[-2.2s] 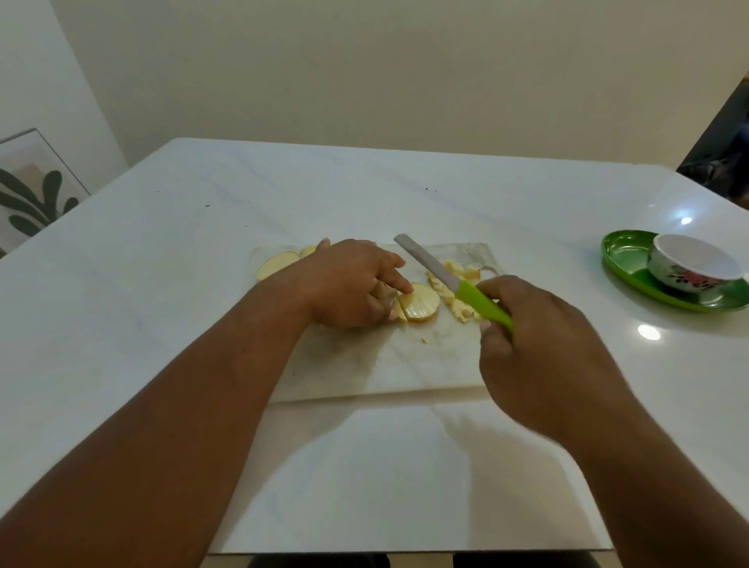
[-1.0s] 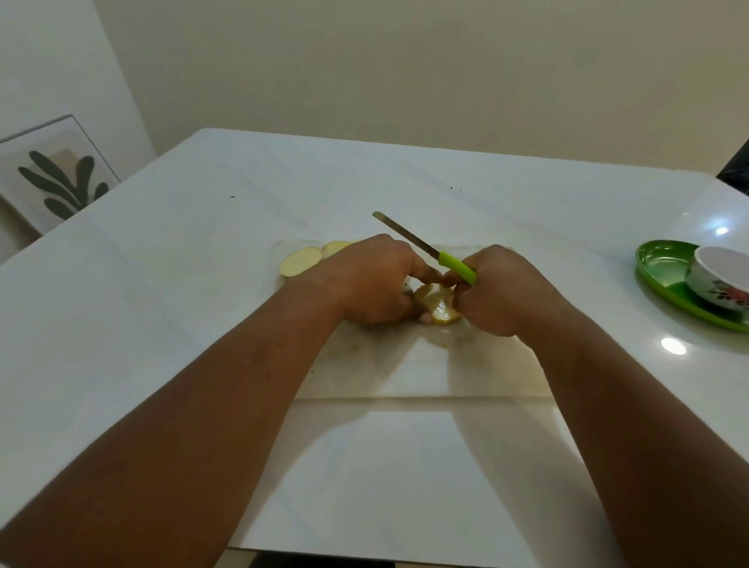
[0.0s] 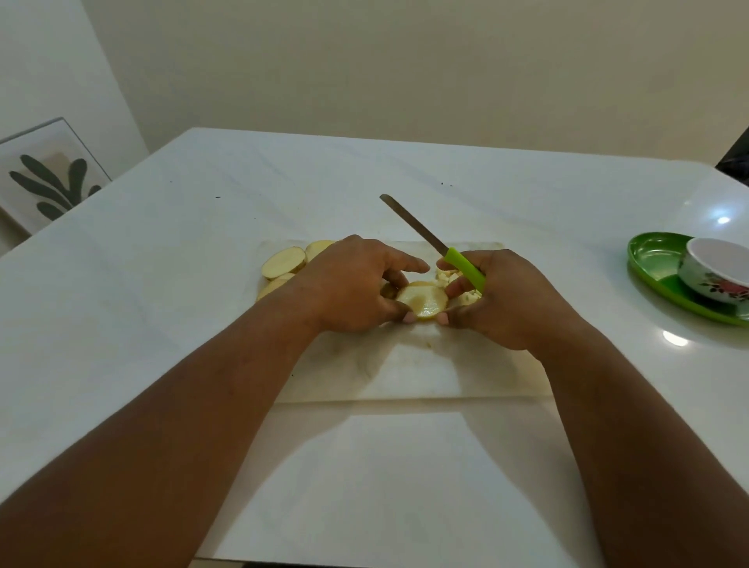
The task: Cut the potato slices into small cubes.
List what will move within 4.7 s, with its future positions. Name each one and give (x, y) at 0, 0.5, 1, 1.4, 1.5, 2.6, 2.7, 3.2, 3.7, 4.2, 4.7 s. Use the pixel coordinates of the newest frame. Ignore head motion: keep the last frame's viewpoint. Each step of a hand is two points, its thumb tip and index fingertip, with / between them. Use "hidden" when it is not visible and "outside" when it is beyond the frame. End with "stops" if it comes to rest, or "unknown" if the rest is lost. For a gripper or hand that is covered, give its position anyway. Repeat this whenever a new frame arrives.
knife with green handle: (448, 253) (446, 250) (470, 320) (478, 319) (482, 313) (481, 355) (469, 355) (470, 355) (469, 339) (462, 339) (508, 390)
large potato slice: (423, 300) (421, 299) (423, 307) (426, 309) (426, 311) (424, 320) stops
left hand: (416, 315)/(428, 261) (422, 312)/(423, 271) (422, 319)/(422, 280) (418, 320)/(417, 284) (417, 322)/(415, 288) (411, 328)/(410, 286) (409, 328)/(406, 294) (427, 322)/(419, 292) (436, 325)/(419, 294) stops
right hand: (435, 320)/(437, 270) (443, 267)/(442, 261) (488, 338)/(466, 285) (504, 341)/(477, 290) (506, 338)/(479, 286) (497, 387)/(485, 312) (481, 393)/(473, 312) (485, 386)/(472, 309) (484, 362)/(463, 285) (464, 361)/(444, 311) (511, 392)/(487, 327)

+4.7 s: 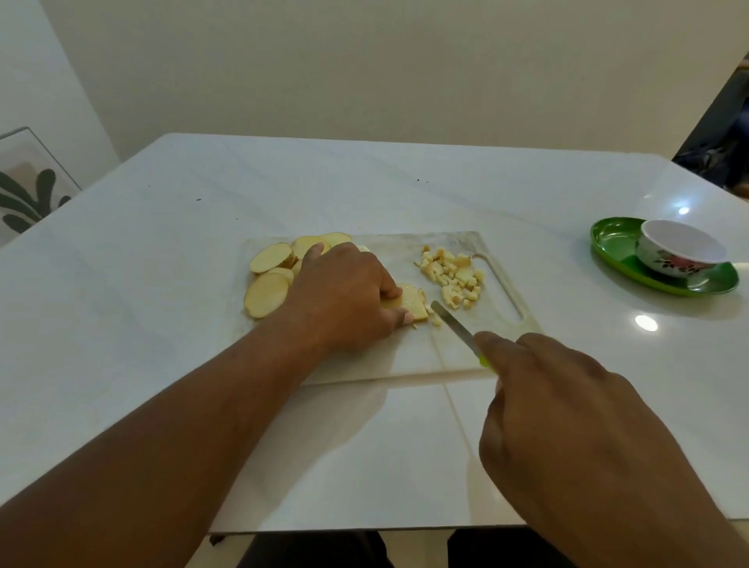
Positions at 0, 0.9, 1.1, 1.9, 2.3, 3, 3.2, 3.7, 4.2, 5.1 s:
knife with green handle: (480, 353) (477, 373) (453, 316) (471, 379) (422, 304) (460, 361) (433, 315) (415, 319) (440, 354) (408, 328)
left hand: (414, 306)/(397, 284) (413, 307)/(399, 285) (405, 306)/(400, 285) (406, 302)/(393, 296) (404, 300)/(389, 301) (398, 300)/(391, 302) (391, 297)/(394, 298) (391, 297)/(389, 300) stops
right hand: (483, 354)/(460, 298) (483, 390)/(457, 320) (465, 339)/(441, 282) (478, 405)/(454, 321) (427, 328)/(411, 287) (467, 392)/(444, 318) (447, 346)/(424, 297) (427, 349)/(409, 313) (445, 385)/(423, 315) (429, 360)/(412, 290)

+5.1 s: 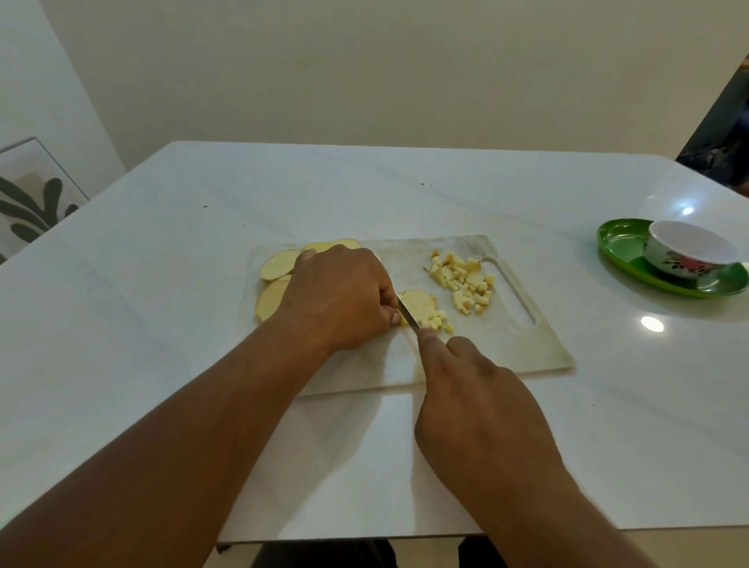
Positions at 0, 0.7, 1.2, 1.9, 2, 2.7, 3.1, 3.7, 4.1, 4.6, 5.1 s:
knife with green handle: (419, 333) (427, 340) (473, 375) (444, 352) (456, 343) (422, 336) (439, 367) (461, 374) (477, 354) (498, 342) (507, 324)
large potato slice: (418, 309) (428, 313) (427, 312) (429, 312) (426, 312) (428, 312) (427, 313) (427, 313) (430, 311) (442, 296) (451, 298)
left hand: (402, 302)/(394, 300) (410, 310)/(400, 308) (412, 314)/(401, 306) (415, 312)/(402, 305) (416, 312)/(402, 307) (404, 304)/(400, 303) (404, 306)/(395, 307) (394, 305)/(402, 292) (402, 303)/(401, 285) (411, 303)/(394, 292) (404, 296)/(419, 289)
right hand: (440, 365)/(422, 294) (454, 385)/(433, 303) (483, 402)/(469, 315) (457, 371)/(433, 294) (468, 362)/(448, 286) (437, 370)/(418, 297) (459, 407)/(434, 345) (481, 403)/(448, 345) (500, 368)/(468, 316) (521, 362)/(490, 321) (530, 341)/(498, 304)

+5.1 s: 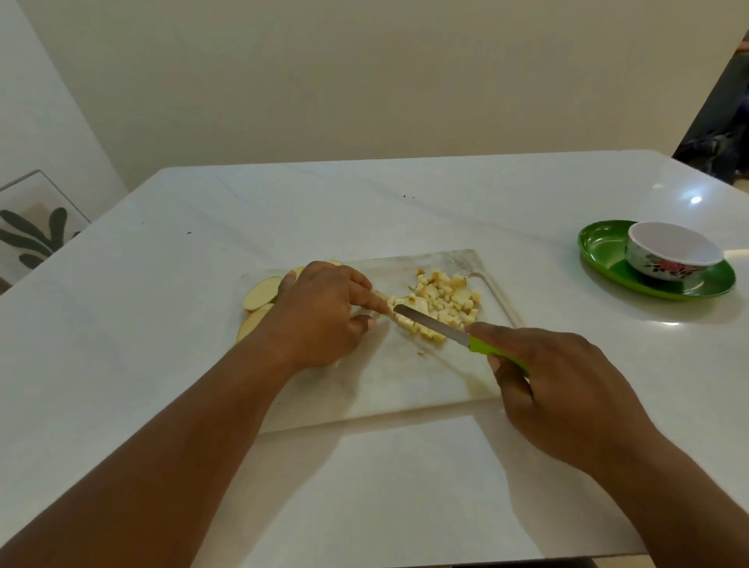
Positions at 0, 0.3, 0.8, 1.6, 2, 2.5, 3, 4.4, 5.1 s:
knife with green handle: (472, 342) (441, 338) (453, 335) (451, 336) (457, 335) (461, 328) (463, 327) (473, 397) (426, 346)
small potato slice: hidden hidden hidden (336, 292) (337, 292) (372, 301) (387, 344) (376, 341) (381, 329)
left hand: (375, 315)/(390, 308) (365, 286)/(375, 272) (387, 301)/(357, 302) (310, 251)/(325, 252) (345, 292)/(343, 267) (376, 305)/(369, 289) (392, 367)/(381, 321) (373, 354)/(367, 327) (397, 335)/(380, 307)
right hand: (495, 360)/(463, 322) (464, 351)/(430, 311) (472, 351)/(442, 307) (468, 360)/(437, 318) (476, 347)/(451, 307) (481, 346)/(457, 307) (483, 356)/(458, 303) (485, 449)/(458, 375) (435, 366)/(415, 288)

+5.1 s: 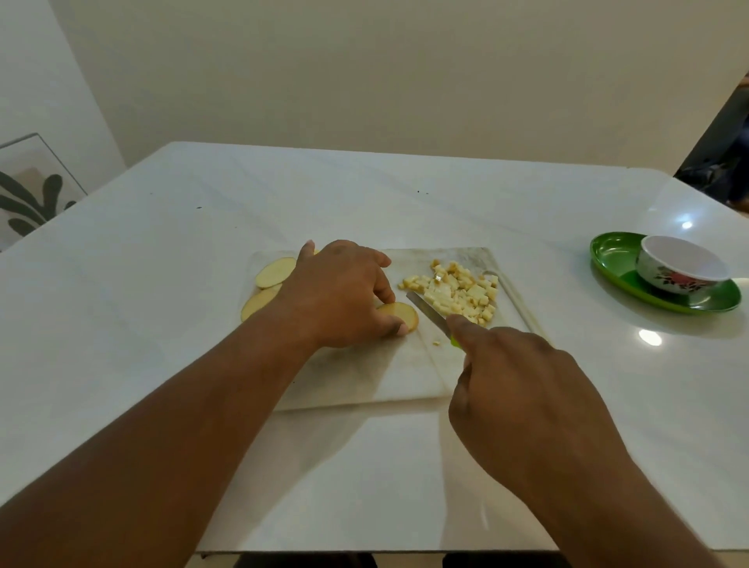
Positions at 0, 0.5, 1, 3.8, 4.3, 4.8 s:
knife with green handle: (451, 334) (435, 329) (459, 344) (420, 328) (424, 327) (428, 326)
left hand: (414, 323)/(396, 295) (407, 319)/(392, 307) (407, 318)/(391, 305) (395, 314)/(385, 313) (397, 317)/(386, 309) (394, 311)/(389, 306)
right hand: (459, 354)/(443, 275) (438, 350)/(420, 297) (462, 354)/(462, 339) (438, 361)/(415, 329) unknown

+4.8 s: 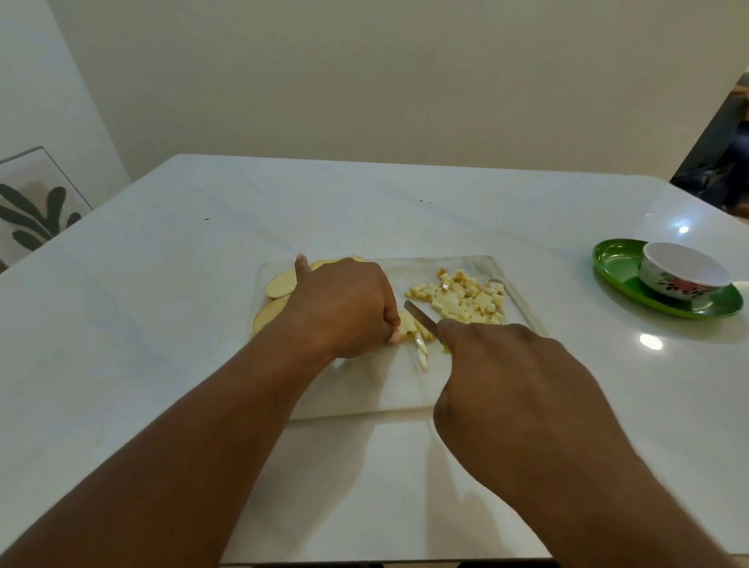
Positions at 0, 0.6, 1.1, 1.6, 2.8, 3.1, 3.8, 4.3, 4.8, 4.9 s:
knife with green handle: (440, 335) (460, 385) (422, 340) (452, 359) (410, 342) (427, 372) (448, 310) (415, 301) (408, 288) (417, 285)
left hand: (404, 320)/(399, 315) (401, 322)/(395, 316) (393, 320)/(396, 316) (395, 323)/(391, 315) (387, 319)/(385, 271) (391, 324)/(388, 278) (396, 323)/(394, 307) (399, 324)/(404, 309) (413, 341)/(400, 299) (402, 346)/(402, 294)
right hand: (450, 357)/(443, 328) (460, 396)/(441, 346) (428, 389)/(431, 361) (453, 376)/(455, 356) (427, 370)/(404, 329) (441, 401)/(418, 327) (458, 327)/(470, 339) (413, 326)/(438, 332) (406, 304)/(416, 309) (416, 302)/(428, 309)

